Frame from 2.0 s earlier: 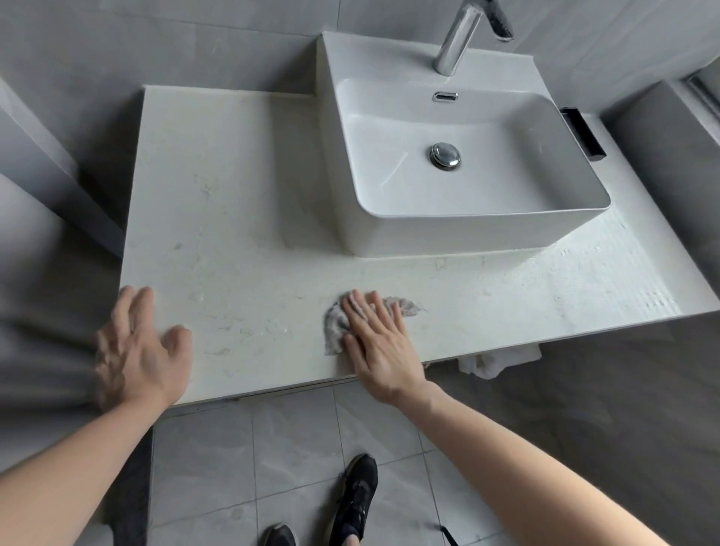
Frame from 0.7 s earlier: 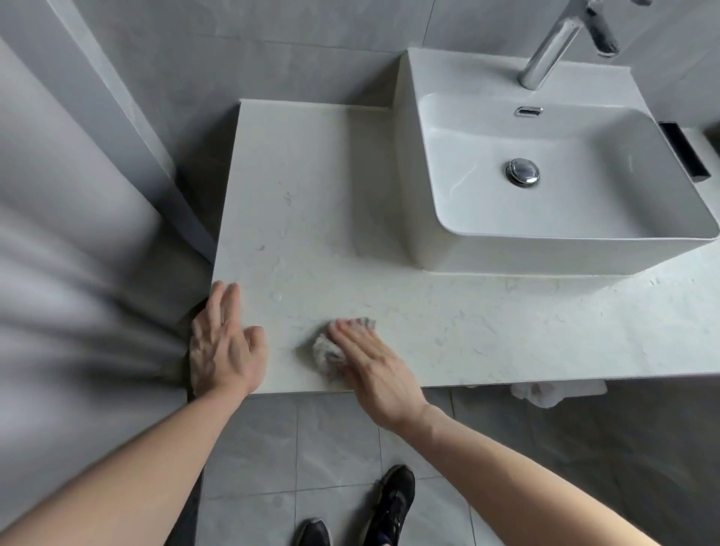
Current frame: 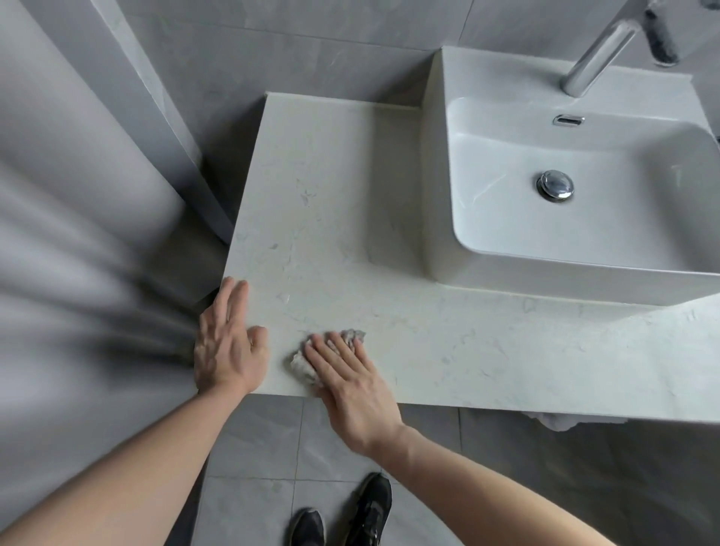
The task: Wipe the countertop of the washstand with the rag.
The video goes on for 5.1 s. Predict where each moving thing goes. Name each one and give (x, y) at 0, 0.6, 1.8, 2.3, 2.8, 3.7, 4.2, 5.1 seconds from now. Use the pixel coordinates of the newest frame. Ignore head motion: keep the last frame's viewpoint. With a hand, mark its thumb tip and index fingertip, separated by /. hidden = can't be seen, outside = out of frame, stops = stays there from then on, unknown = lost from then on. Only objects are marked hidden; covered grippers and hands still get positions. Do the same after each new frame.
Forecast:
small grey-white rag: (319, 356) (363, 266) (260, 371) (278, 235) (272, 384) (256, 371) (210, 333) (339, 264)
left hand: (254, 330)/(244, 286) (254, 329)/(245, 285) (212, 313)/(225, 291) (213, 310)/(225, 295) (209, 310)/(224, 295) (201, 322)/(220, 297) (183, 327)/(205, 313) (250, 308)/(215, 281)
right hand: (323, 380)/(313, 340) (361, 279)/(363, 254) (268, 387)/(256, 352) (278, 247)/(280, 226) (282, 397)/(265, 367) (267, 386)/(245, 354) (224, 346)/(209, 312) (342, 277)/(342, 252)

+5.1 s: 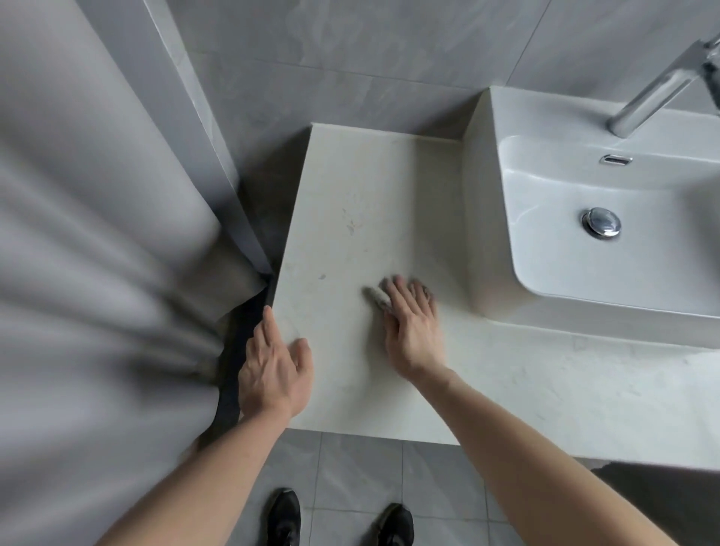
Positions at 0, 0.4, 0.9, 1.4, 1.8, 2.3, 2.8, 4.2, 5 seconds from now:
small grey-white rag: (387, 296) (323, 262) (412, 232) (407, 217) (355, 241) (332, 201) (322, 191) (305, 245) (309, 219)
right hand: (391, 310)/(389, 284) (328, 273)/(318, 247) (414, 245)/(415, 225) (411, 228)/(411, 212) (358, 260)/(355, 234) (334, 216)/(324, 194) (321, 206)/(314, 185) (327, 254)/(300, 234) (322, 234)/(301, 217)

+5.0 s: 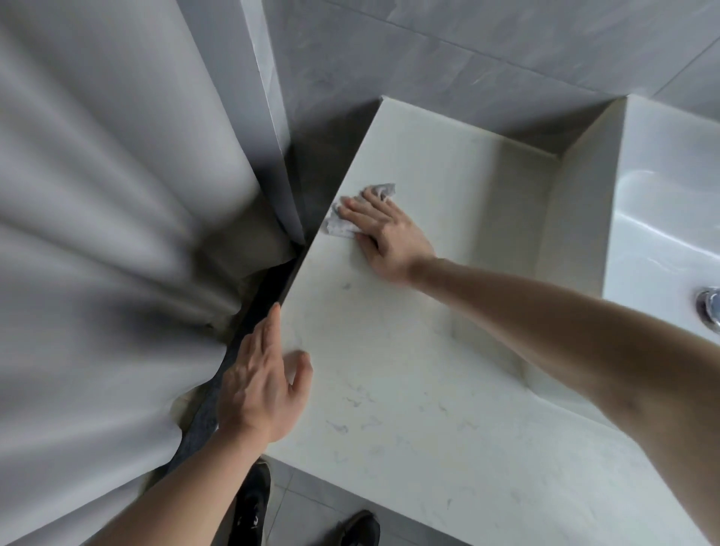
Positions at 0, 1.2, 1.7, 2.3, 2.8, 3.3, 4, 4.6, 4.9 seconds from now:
small grey-white rag: (351, 214) (372, 311) (504, 158) (436, 295) (520, 163) (495, 212) (425, 425) (404, 388) (530, 433)
right hand: (361, 235)/(342, 209) (377, 338)/(358, 304) (507, 178)/(504, 148) (450, 322)/(445, 283) (519, 202)/(536, 158) (499, 232)/(505, 208) (443, 453)/(438, 402) (423, 413)/(417, 367) (555, 471)/(545, 416)

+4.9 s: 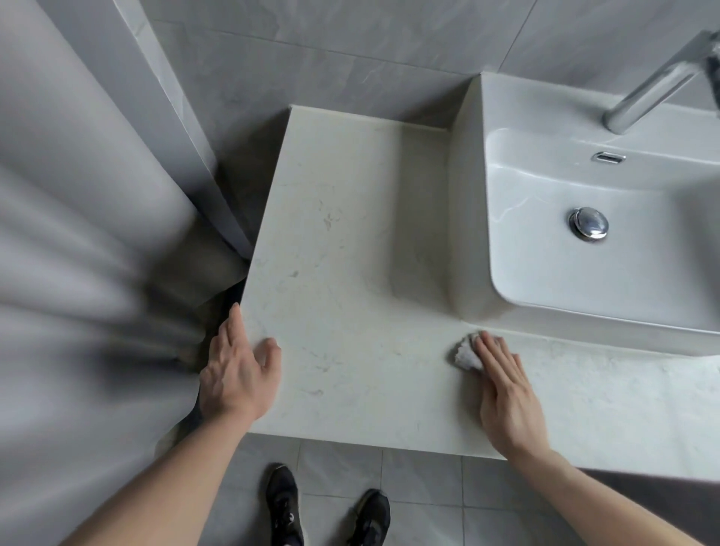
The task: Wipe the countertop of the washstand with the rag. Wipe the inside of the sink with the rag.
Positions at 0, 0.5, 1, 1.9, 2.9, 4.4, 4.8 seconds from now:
small grey-white rag: (469, 353) (380, 355) (542, 267) (569, 109) (489, 98) (580, 145) (690, 139)
left hand: (268, 341)/(232, 307) (268, 340)/(231, 310) (347, 292)/(331, 257) (486, 217)/(462, 203) (484, 223)/(462, 206) (482, 221)/(458, 202) (487, 216)/(460, 199)
right hand: (493, 376)/(476, 337) (399, 373)/(389, 337) (569, 278)/(552, 244) (582, 131)/(575, 105) (496, 116)/(484, 104) (602, 178)/(584, 134) (712, 165)/(699, 127)

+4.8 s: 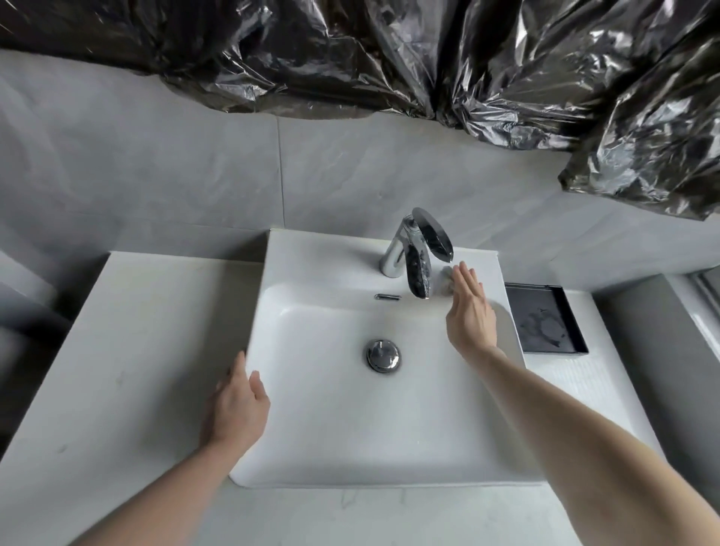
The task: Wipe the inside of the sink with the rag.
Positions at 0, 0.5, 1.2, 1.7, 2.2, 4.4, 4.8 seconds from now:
small grey-white rag: (449, 279) (429, 280) (466, 263) (493, 250) (493, 300) hidden hidden
right hand: (466, 302)/(454, 270) (442, 295)/(430, 268) (431, 278)/(421, 272) (504, 272)/(491, 246) (498, 320)/(478, 299) unknown

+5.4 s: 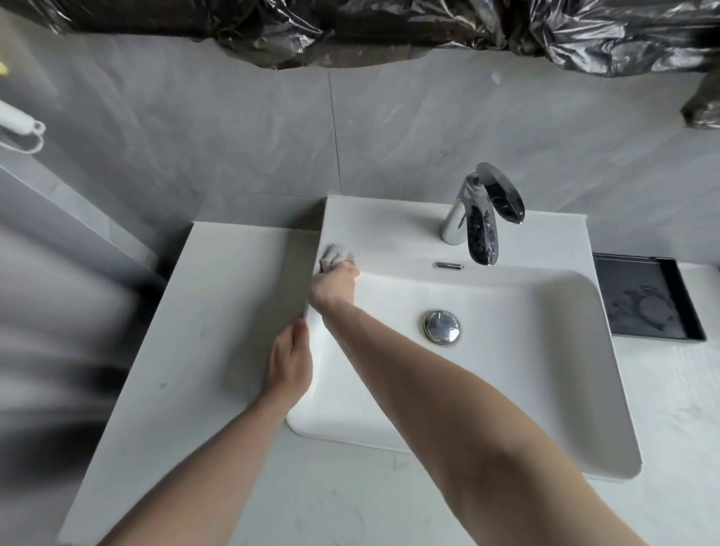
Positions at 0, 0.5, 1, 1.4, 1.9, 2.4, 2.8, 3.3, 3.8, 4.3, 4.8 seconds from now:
small grey-white rag: (335, 258) (307, 407) (464, 440) (327, 438) (566, 464) (586, 448) (622, 310) (566, 242) (521, 239) (507, 313) (504, 392)
left hand: (302, 322)/(313, 330) (293, 327)/(313, 332) (301, 322)/(296, 353) (300, 322)/(301, 351) (303, 324)/(305, 346) (303, 324)/(302, 351) (303, 322)/(303, 349) (303, 325)/(304, 350) (306, 320)/(308, 346) (302, 320)/(309, 336) (333, 336)/(325, 308)
right hand: (326, 276)/(336, 266) (335, 414)/(313, 424) (489, 446)/(480, 461) (354, 444)/(337, 450) (595, 475)/(593, 493) (624, 467)/(587, 438) (652, 321)/(622, 303) (568, 266)/(554, 240) (503, 264)/(486, 240) (499, 328)/(485, 311) (494, 405)/(503, 389)

